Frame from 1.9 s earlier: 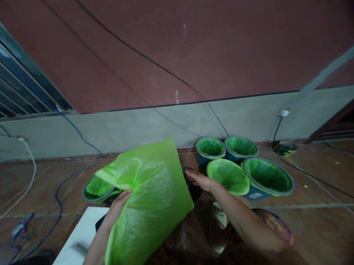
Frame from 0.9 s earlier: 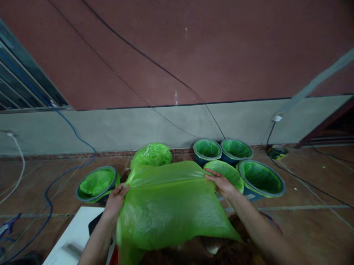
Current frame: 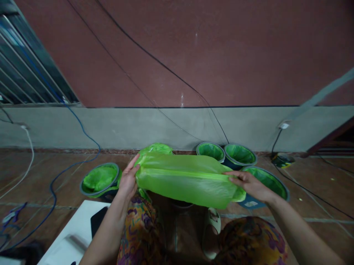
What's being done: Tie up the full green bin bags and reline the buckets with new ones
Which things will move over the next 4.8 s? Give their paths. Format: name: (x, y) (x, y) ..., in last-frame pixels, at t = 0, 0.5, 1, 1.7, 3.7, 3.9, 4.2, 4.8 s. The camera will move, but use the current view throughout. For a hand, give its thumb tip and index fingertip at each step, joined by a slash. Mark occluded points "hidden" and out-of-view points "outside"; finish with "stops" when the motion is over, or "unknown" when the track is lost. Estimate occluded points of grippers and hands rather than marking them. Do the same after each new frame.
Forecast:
green plastic bin liner: (185, 180) (189, 184) (189, 176) (190, 191) (170, 181) (172, 182) (186, 186) (191, 190)
left hand: (142, 165)/(140, 156) (152, 178)/(153, 161) (150, 174)/(150, 174) (145, 167)/(143, 171) (151, 174)/(153, 173) (165, 178)/(168, 177) (185, 183)/(186, 182) (174, 176)/(175, 176)
right hand: (227, 179)/(223, 177) (232, 191)/(228, 186) (233, 178)/(232, 177) (243, 168)/(241, 174) (198, 194)/(194, 190) (194, 194)/(190, 191) (190, 188)/(189, 184) (200, 193)/(202, 196)

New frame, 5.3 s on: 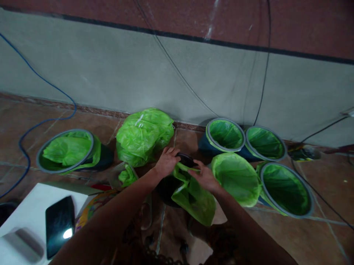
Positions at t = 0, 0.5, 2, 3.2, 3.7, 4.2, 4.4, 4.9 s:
green plastic bin liner: (194, 195) (191, 187) (182, 187) (183, 185) (184, 185) (184, 187) (184, 188) (189, 183)
left hand: (177, 162)/(180, 161) (189, 177)/(176, 158) (162, 154)/(164, 155) (177, 156)/(176, 156) (177, 158)/(177, 157) (183, 161)/(183, 162) (178, 158)/(176, 161) (175, 157)/(175, 158)
right hand: (189, 172)/(191, 164) (196, 163)/(194, 166) (210, 170)/(207, 172) (207, 163)/(204, 162) (206, 160)/(202, 159) (198, 161)/(195, 159) (204, 161)/(201, 160) (200, 167)/(201, 158)

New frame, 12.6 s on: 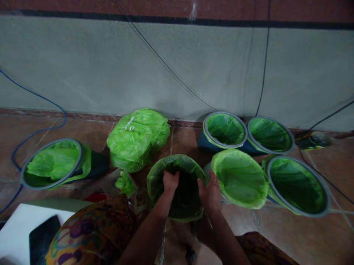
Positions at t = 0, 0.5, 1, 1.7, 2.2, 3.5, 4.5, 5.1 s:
green plastic bin liner: (177, 188) (179, 189) (178, 188) (178, 188) (172, 182) (175, 184) (174, 186) (176, 178)
dark round bucket: (177, 190) (179, 190) (178, 189) (178, 189) (172, 184) (174, 186) (173, 188) (176, 180)
left hand: (177, 172)/(170, 171) (178, 163)/(179, 165) (181, 172)/(180, 174) (173, 159)/(173, 152) (178, 165)/(171, 163) (156, 161)/(157, 160) (162, 156)/(163, 154) (157, 162)/(149, 152)
right hand: (200, 179)/(209, 171) (194, 166)/(192, 160) (194, 152)/(190, 152) (189, 161)/(186, 163) (199, 171)/(204, 168) (178, 154)/(176, 155) (170, 153)/(167, 154) (186, 152)/(186, 154)

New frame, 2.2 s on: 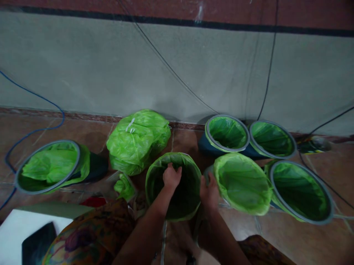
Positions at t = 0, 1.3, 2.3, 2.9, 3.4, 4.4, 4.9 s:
green plastic bin liner: (174, 187) (177, 189) (176, 192) (178, 183) (181, 180) (180, 183) (179, 181)
dark round bucket: (174, 189) (177, 191) (176, 193) (178, 185) (180, 182) (180, 185) (178, 183)
left hand: (180, 169)/(173, 166) (158, 164)/(159, 163) (164, 159)/(165, 158) (159, 166)/(150, 155) (167, 152)/(166, 146) (173, 154)/(172, 152) (164, 151)/(161, 143)
right hand: (203, 176)/(207, 172) (180, 158)/(178, 158) (172, 157)/(169, 157) (188, 155)/(188, 157) (191, 152)/(190, 148) (181, 153)/(179, 152) (197, 162)/(195, 162)

